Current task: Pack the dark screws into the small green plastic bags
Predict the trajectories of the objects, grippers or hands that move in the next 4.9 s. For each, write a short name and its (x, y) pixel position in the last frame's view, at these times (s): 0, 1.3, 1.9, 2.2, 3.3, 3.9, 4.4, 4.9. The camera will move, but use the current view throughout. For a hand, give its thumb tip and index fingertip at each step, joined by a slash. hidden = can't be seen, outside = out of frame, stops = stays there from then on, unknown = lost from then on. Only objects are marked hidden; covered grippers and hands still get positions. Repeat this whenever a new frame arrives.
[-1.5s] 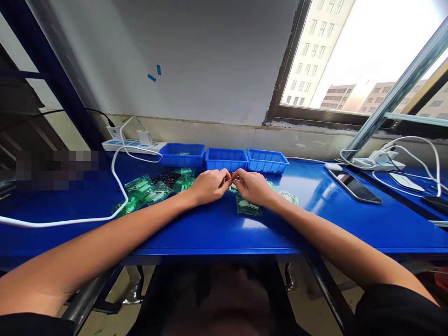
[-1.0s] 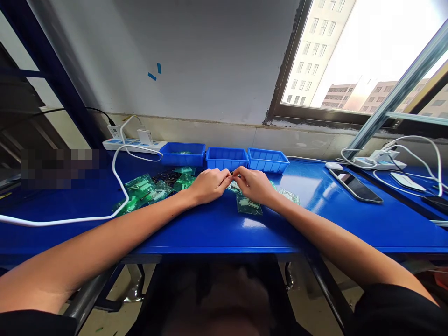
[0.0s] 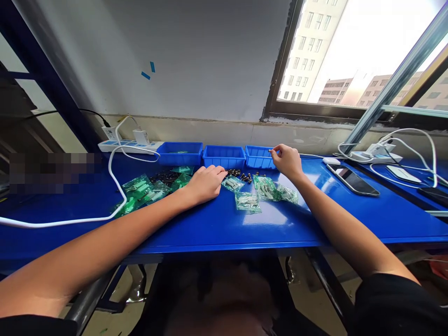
left hand: (217, 182)/(226, 175) (228, 181)/(234, 171) (228, 178)/(233, 172) (227, 175)/(231, 168) (229, 176)/(228, 175) (229, 175)/(226, 184) (229, 177)/(226, 184) (230, 176)/(228, 179)
right hand: (271, 151)/(270, 154) (232, 182)/(231, 181) (234, 178)/(232, 177) stops

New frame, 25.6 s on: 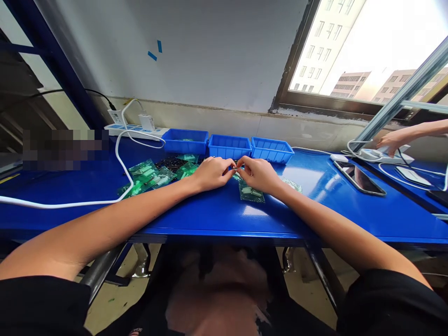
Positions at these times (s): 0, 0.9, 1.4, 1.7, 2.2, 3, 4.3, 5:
right hand: (238, 171)/(236, 169) (240, 169)/(237, 170) (238, 169)/(236, 167) (240, 168)/(236, 167) (240, 167)/(236, 168) (240, 168)/(237, 167) (238, 171)/(236, 172) (239, 172)/(242, 178)

